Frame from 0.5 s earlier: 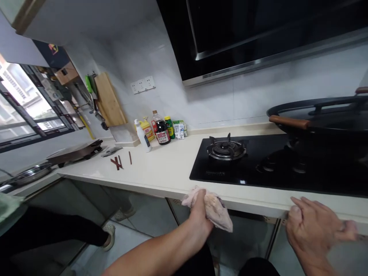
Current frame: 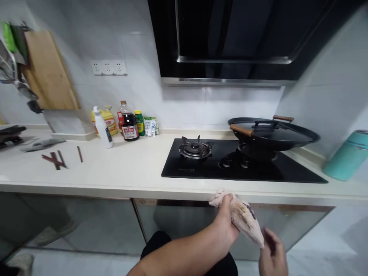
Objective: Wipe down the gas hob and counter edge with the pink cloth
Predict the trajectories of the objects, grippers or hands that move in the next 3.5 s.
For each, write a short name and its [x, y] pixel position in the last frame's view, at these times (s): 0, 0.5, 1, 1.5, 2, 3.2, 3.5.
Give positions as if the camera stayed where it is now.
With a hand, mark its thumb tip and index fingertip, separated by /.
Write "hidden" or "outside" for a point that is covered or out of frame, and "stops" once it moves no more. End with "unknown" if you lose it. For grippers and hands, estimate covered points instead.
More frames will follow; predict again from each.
pink cloth: [240, 216] [232, 215] [200, 194] [199, 197] [196, 191] [222, 190] [243, 189]
left hand: [231, 195]/[238, 201] [216, 203]/[230, 213] [188, 197]/[204, 205] [182, 210]/[183, 220] [177, 176]/[176, 180] stops

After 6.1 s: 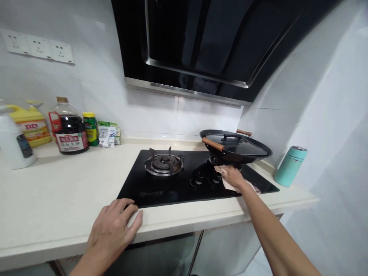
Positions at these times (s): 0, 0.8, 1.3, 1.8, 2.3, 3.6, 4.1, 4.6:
pink cloth: [232, 180] [220, 198] [224, 201] [208, 180] [209, 189] hidden [213, 169] [242, 193]
right hand: [224, 173]/[220, 168] [211, 187]/[211, 183] [217, 180]/[215, 180] [204, 165]/[202, 167] [205, 190]/[207, 179] unknown

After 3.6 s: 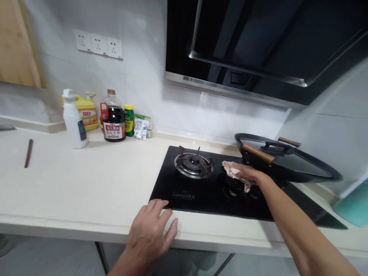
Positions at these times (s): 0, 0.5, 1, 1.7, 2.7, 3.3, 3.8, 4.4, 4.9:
pink cloth: hidden [249, 179] [288, 216] [248, 193] [284, 228] [280, 231] [192, 225] [183, 229] [208, 227]
left hand: [172, 217]/[171, 216] [172, 214]/[171, 214] [172, 214]/[171, 214] [171, 213]/[170, 213] [172, 215]/[171, 214] [176, 215]/[172, 213] [171, 209]/[170, 205] [185, 237]/[188, 205] [222, 266]/[216, 228]

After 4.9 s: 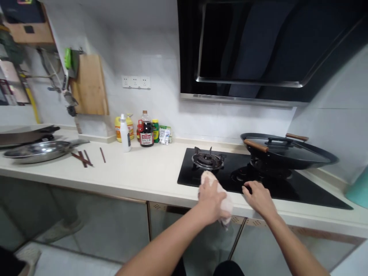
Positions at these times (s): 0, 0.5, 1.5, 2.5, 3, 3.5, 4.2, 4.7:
pink cloth: [219, 198] [207, 198] [100, 203] [133, 184] [121, 179] [133, 173] [160, 195] [163, 187]
left hand: [229, 220]/[225, 199] [215, 209]/[209, 195] [96, 200]/[110, 185] [130, 175]/[131, 168] [124, 171]/[121, 170] [146, 169]/[137, 165] [165, 191]/[165, 188] [167, 178]/[167, 178]

